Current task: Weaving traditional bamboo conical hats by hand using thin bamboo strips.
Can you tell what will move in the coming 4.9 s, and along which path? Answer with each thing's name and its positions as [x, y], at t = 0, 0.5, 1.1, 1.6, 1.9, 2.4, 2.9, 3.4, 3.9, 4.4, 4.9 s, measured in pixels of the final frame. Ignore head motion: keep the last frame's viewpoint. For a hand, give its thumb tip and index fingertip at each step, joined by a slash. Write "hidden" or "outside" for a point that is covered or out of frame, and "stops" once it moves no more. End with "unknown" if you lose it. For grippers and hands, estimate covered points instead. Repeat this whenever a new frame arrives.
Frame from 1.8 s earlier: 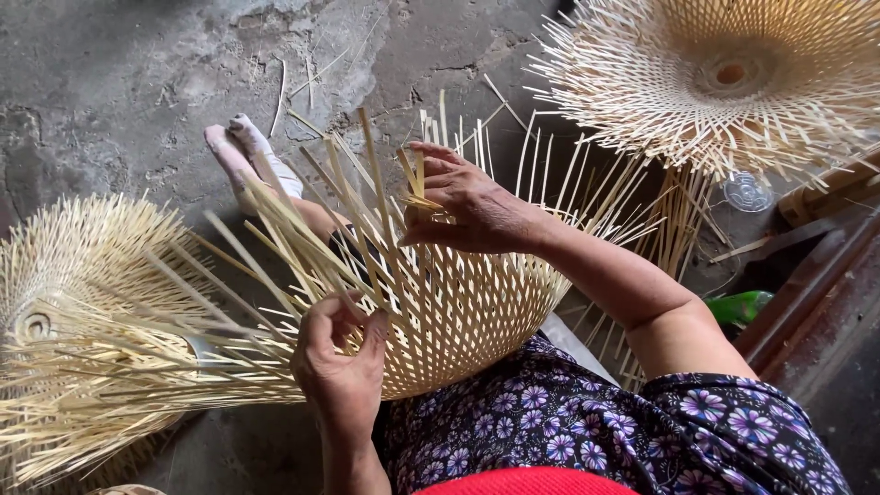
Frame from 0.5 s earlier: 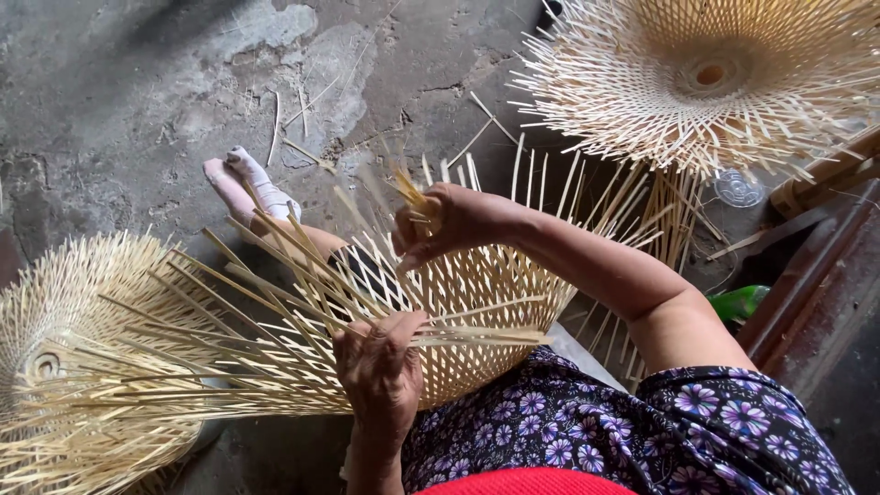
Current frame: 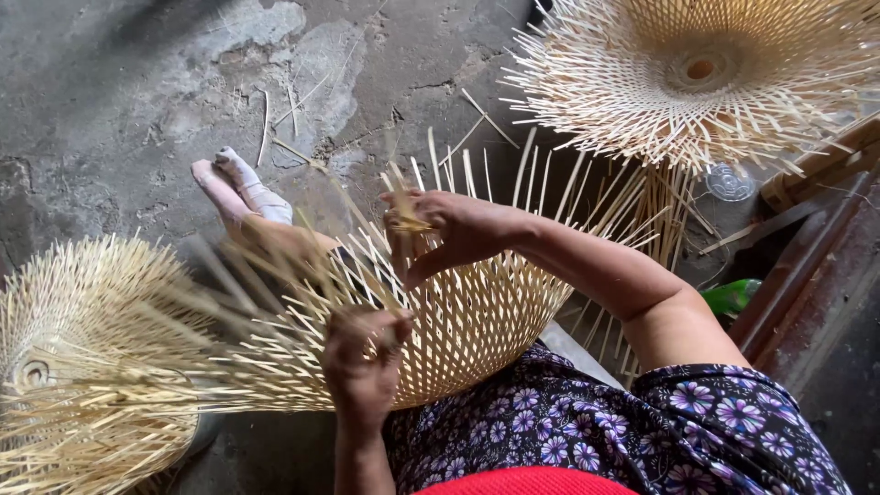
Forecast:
left hand: [402, 319]/[401, 307] [411, 330]/[395, 311] [418, 320]/[425, 319] [409, 316]/[389, 313] [404, 318]/[399, 314] [389, 334]/[347, 310] [366, 325]/[340, 302] [390, 329]/[375, 322] [403, 323]/[409, 321] [399, 320]/[410, 319] [401, 312]/[391, 315]
right hand: [409, 284]/[406, 268] [401, 269]/[396, 247] [405, 291]/[424, 263] [400, 287]/[391, 270] [391, 268]/[390, 251] [400, 260]/[395, 250] [400, 239]/[417, 233] [390, 250]/[396, 243] [399, 279]/[418, 255] [400, 288]/[403, 265] [416, 287]/[412, 287]

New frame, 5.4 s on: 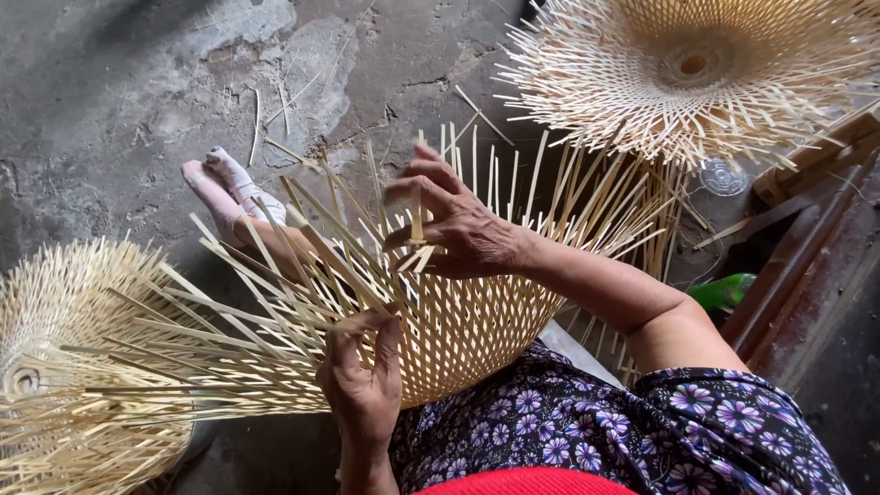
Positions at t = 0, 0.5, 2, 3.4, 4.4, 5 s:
left hand: [395, 324]/[384, 318] [409, 322]/[395, 323] [414, 318]/[420, 312] [372, 328]/[312, 277] [339, 369]/[363, 365] [392, 311]/[383, 308]
right hand: [395, 269]/[381, 252] [400, 273]/[399, 255] [400, 286]/[401, 262] [386, 289]/[388, 273] [391, 287]/[370, 245] [406, 299]/[396, 286]

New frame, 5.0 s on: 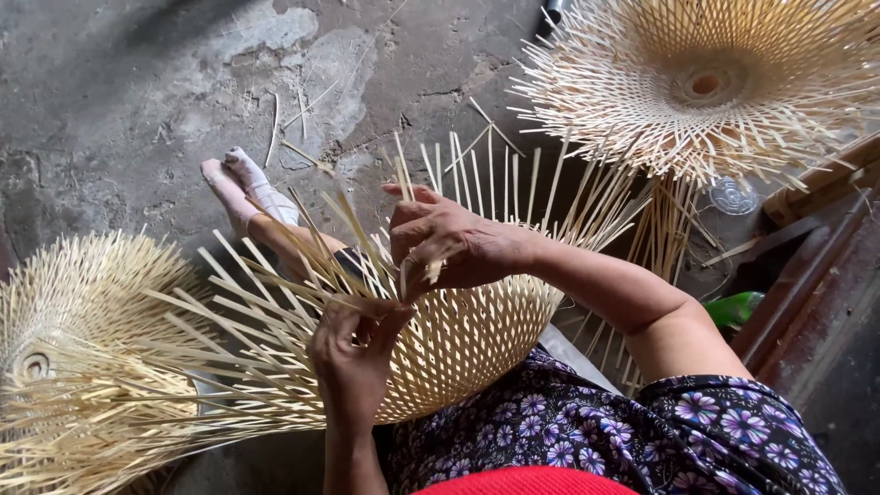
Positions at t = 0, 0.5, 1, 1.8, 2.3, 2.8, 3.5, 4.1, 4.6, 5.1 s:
woven bamboo hat with open lattice: [435, 333] [438, 336] [436, 333] [437, 334] [433, 332] [427, 328] [421, 309] [425, 308] [417, 305] [418, 305]
left hand: [401, 312]/[392, 308] [408, 320]/[406, 320] [413, 323]/[396, 334] [399, 314]/[391, 312] [396, 320]/[382, 318] [388, 322]/[360, 303] [451, 372]/[396, 331] [447, 374]/[391, 332] [443, 371]/[376, 350] [455, 376]/[391, 350]
right hand: [415, 300]/[406, 287] [412, 299]/[407, 288] [387, 285]/[380, 251] [394, 281]/[380, 275] [389, 289]/[386, 277] [379, 285]/[363, 274] [392, 273]/[376, 252] [388, 271]/[370, 247] [391, 257]/[382, 244] [391, 259]/[386, 242]

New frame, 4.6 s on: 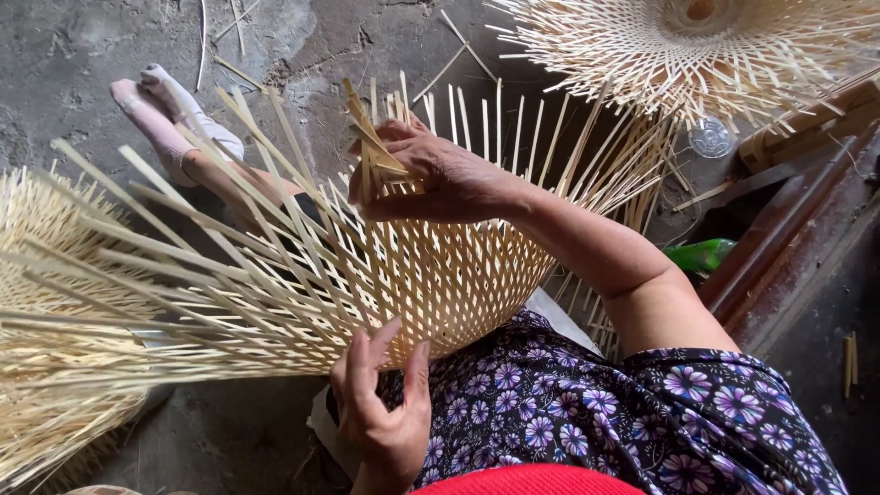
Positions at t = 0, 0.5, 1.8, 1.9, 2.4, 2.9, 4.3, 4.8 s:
left hand: [430, 344]/[358, 328] [442, 346]/[373, 325] [444, 327]/[385, 305] [448, 325]/[395, 303] [450, 340]/[384, 348] [458, 318]/[419, 303] [455, 307]/[390, 286] [452, 312]/[393, 300]
right hand: [372, 221]/[359, 204] [372, 223]/[364, 202] [384, 214]/[374, 202] [387, 205]/[348, 195] [423, 243]/[405, 247] [426, 207]/[398, 161] [403, 208]/[403, 212] [393, 226]/[400, 208]

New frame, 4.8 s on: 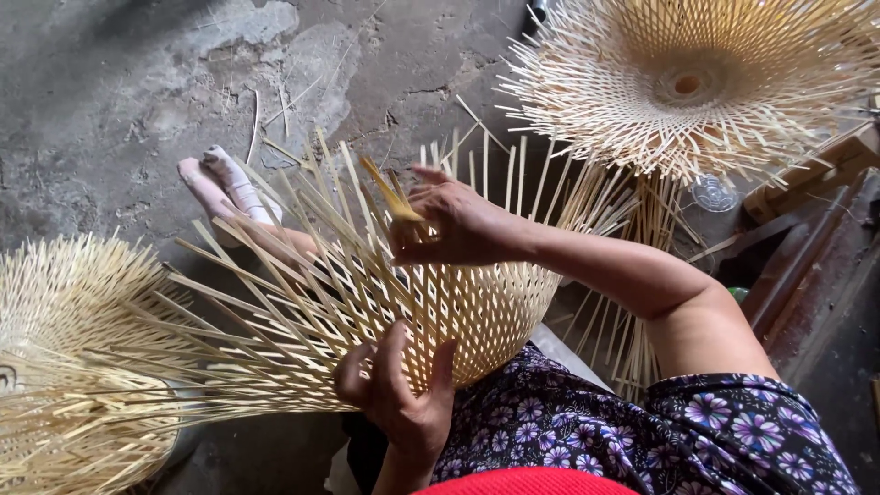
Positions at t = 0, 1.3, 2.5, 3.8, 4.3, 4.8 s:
woven bamboo hat with open lattice: [419, 311] [422, 306] [413, 303] [416, 302] [578, 141] [684, 35]
left hand: [453, 342]/[398, 328] [453, 343]/[386, 324] [457, 344]/[400, 325] [455, 345]/[388, 327] [418, 337]/[372, 326] [397, 343]/[357, 334]
right hand: [399, 263]/[405, 248] [389, 254]/[388, 232] [383, 258]/[376, 246] [386, 248]/[365, 233] unknown

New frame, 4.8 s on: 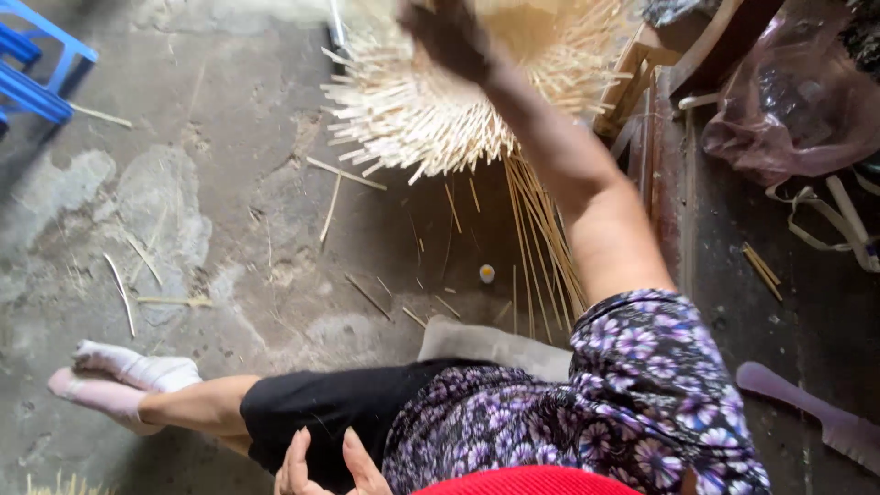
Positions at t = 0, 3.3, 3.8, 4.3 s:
woven bamboo hat with open lattice: [481, 28] [578, 55] stops
woven bamboo piece with long loose strips: hidden [309, 372] [299, 384] [174, 299]
right hand: [401, 16]/outside [387, 413]/[348, 374] [371, 401]/[355, 392] [314, 323]/[304, 324]

